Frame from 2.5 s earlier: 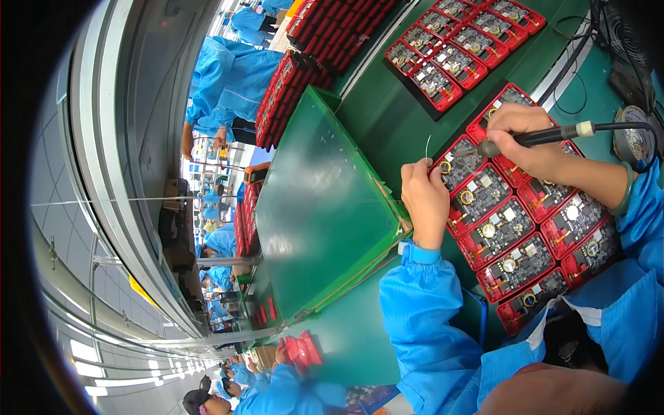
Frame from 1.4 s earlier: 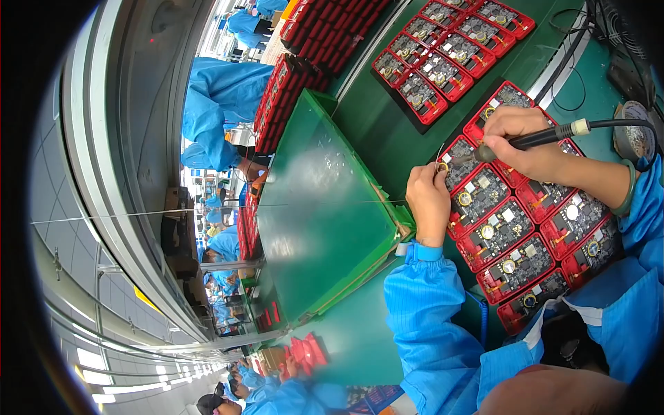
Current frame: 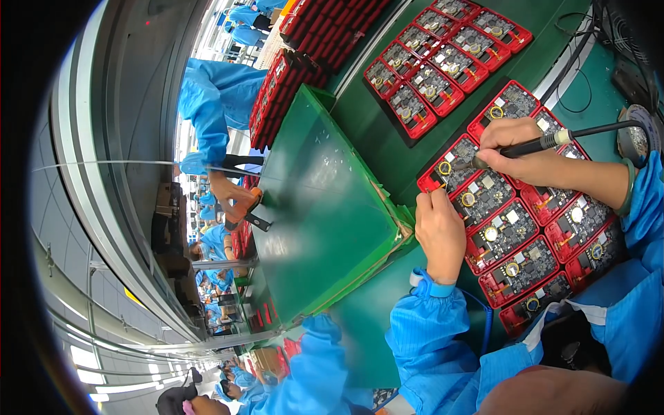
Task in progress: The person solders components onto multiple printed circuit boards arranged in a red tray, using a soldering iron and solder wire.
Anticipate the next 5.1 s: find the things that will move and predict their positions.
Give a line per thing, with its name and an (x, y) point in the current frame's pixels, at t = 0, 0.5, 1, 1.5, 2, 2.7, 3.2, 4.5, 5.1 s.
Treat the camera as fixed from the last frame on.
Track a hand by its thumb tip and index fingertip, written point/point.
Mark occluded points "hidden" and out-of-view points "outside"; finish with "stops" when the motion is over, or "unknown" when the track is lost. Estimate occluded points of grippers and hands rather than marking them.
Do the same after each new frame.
soldering iron: (519, 149) (519, 150) (521, 148) (538, 103) (624, 136) hidden hidden hidden hidden
solder wire: (438, 189) (433, 183) (435, 167) (444, 239) hidden hidden hidden hidden hidden
tray of red-cased circuit boards: (442, 54) (442, 54) (442, 54) (442, 54) (442, 54) (442, 54) (442, 54) (445, 58) (421, 37)
left hand: (446, 198)/(445, 195) (446, 189)/(445, 188) (437, 177)/(431, 170) (459, 243)/(437, 230) (468, 247)/(435, 234) (448, 247)/(442, 233) (462, 248)/(451, 234) (396, 106)/(399, 118) (371, 98)/(376, 103)
right hand: (482, 158)/(490, 155) (482, 158)/(488, 155) (484, 152)/(490, 151) (504, 89)/(506, 108) (613, 102)/(600, 110) unknown

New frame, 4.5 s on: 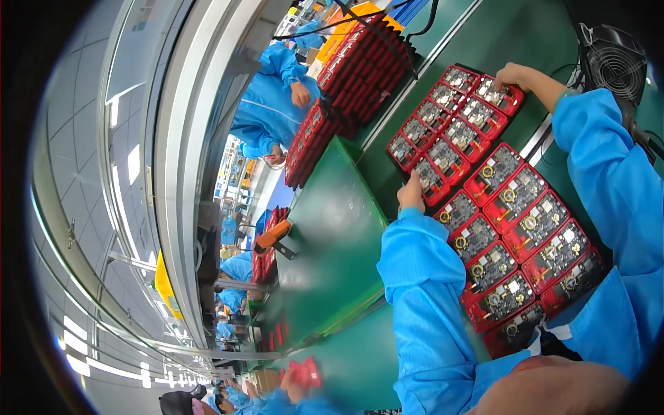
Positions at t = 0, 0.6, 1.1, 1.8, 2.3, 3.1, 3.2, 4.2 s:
solder wire: hidden hidden hidden hidden hidden (405, 304) (405, 304) (378, 309)
tray of red-cased circuit boards: (503, 241) (503, 241) (503, 241) (503, 241) (507, 239) (537, 271) stops
tray of red-cased circuit boards: (452, 122) (432, 105) (396, 230) (396, 362) (405, 357) stops
left hand: (411, 163)/(413, 173) (390, 156)/(394, 160) (343, 301)/(347, 292) (339, 412)/(355, 399) (359, 409)/(354, 400) (488, 357)/(478, 342) (488, 361)/(480, 345) (394, 338)/(396, 338)
right hand: (494, 88)/(496, 84) (475, 56)/(473, 51) (449, 150)/(448, 144) (430, 347)/(445, 317) (564, 261)/(566, 224) (613, 239)/(610, 206) (619, 230)/(617, 198) unknown

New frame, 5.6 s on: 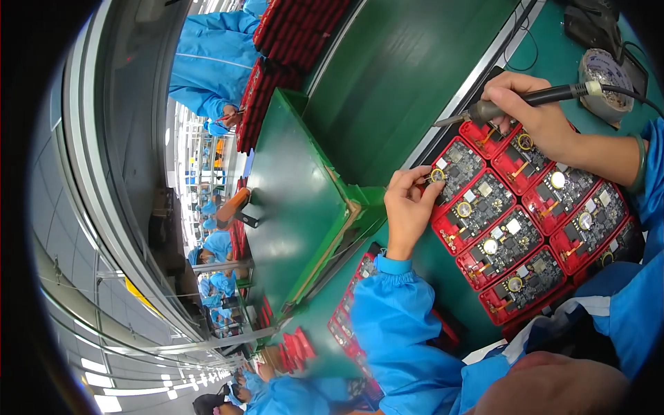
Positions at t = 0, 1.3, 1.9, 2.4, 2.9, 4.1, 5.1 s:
soldering iron: (524, 101) (522, 119) (512, 145) (506, 148) (504, 150) (503, 171) (523, 146)
left hand: (438, 181)/(426, 169) (435, 186)/(432, 173) (436, 183)/(433, 172) (438, 182)/(435, 171) (438, 183)/(435, 170) (439, 182)/(436, 170) (421, 176)/(418, 163)
right hand: (490, 92)/(487, 105) (493, 114)/(497, 130) (491, 144)/(502, 151) (489, 148)/(500, 152) (491, 149)/(497, 151) (492, 169)/(499, 168) (495, 146)/(505, 149)

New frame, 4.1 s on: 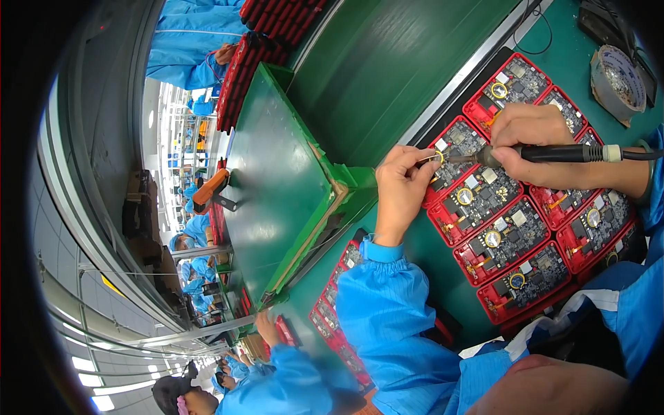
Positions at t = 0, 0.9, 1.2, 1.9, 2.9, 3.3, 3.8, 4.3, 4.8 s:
soldering iron: (532, 154) (539, 131) (538, 126) (535, 119) (529, 129) stops
solder wire: (427, 159) (412, 152) (416, 180) (423, 178) (431, 189) (431, 191) (403, 177) (425, 163) (426, 163)
left hand: (434, 165)/(432, 152) (416, 157)/(412, 143) (409, 176)/(409, 175) (422, 185)/(421, 180) (434, 191)/(432, 186) (438, 192)/(437, 188) (400, 173)/(401, 171) (430, 168)/(427, 155) (433, 167)/(428, 156)
right hand: (500, 153)/(508, 152) (506, 128)/(516, 133) (503, 122)/(514, 130) (501, 111)/(511, 123) (493, 128)/(505, 132) (494, 132)/(506, 135) (495, 126)/(508, 131) (498, 120)/(510, 131) (496, 130)/(510, 134)

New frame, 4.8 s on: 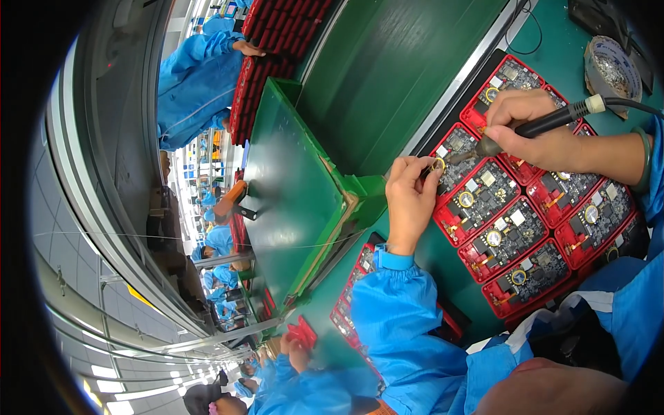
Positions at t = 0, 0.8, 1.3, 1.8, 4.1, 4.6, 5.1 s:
soldering iron: (525, 131) (526, 149) (526, 159) (525, 151) hidden (522, 144) (522, 144)
right hand: (489, 135)/(504, 138) (491, 153)/(499, 149) (488, 162)/(501, 157) (490, 157)/(503, 154) unknown

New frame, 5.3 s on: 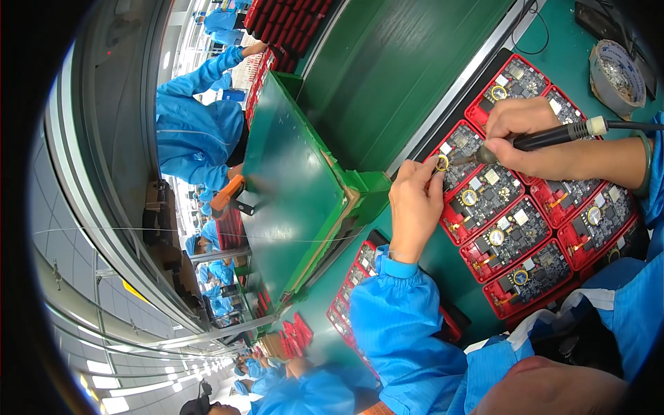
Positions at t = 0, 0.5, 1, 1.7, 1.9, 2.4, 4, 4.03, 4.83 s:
soldering iron: (527, 143) (529, 140) (531, 136) (525, 141) (525, 142) (525, 146) (612, 71) (622, 70) hidden
solder wire: (436, 170) (437, 167) (437, 165) (438, 181) (439, 179) (437, 173) (334, 312) (338, 319) (457, 359)
left hand: (437, 175)/(435, 159) (438, 170)/(435, 157) (437, 168)/(433, 157) (434, 182)/(428, 182) (435, 180)/(429, 180) (438, 175)/(431, 173) (392, 284)/(402, 260) (406, 309)/(409, 277) (465, 351)/(470, 348)

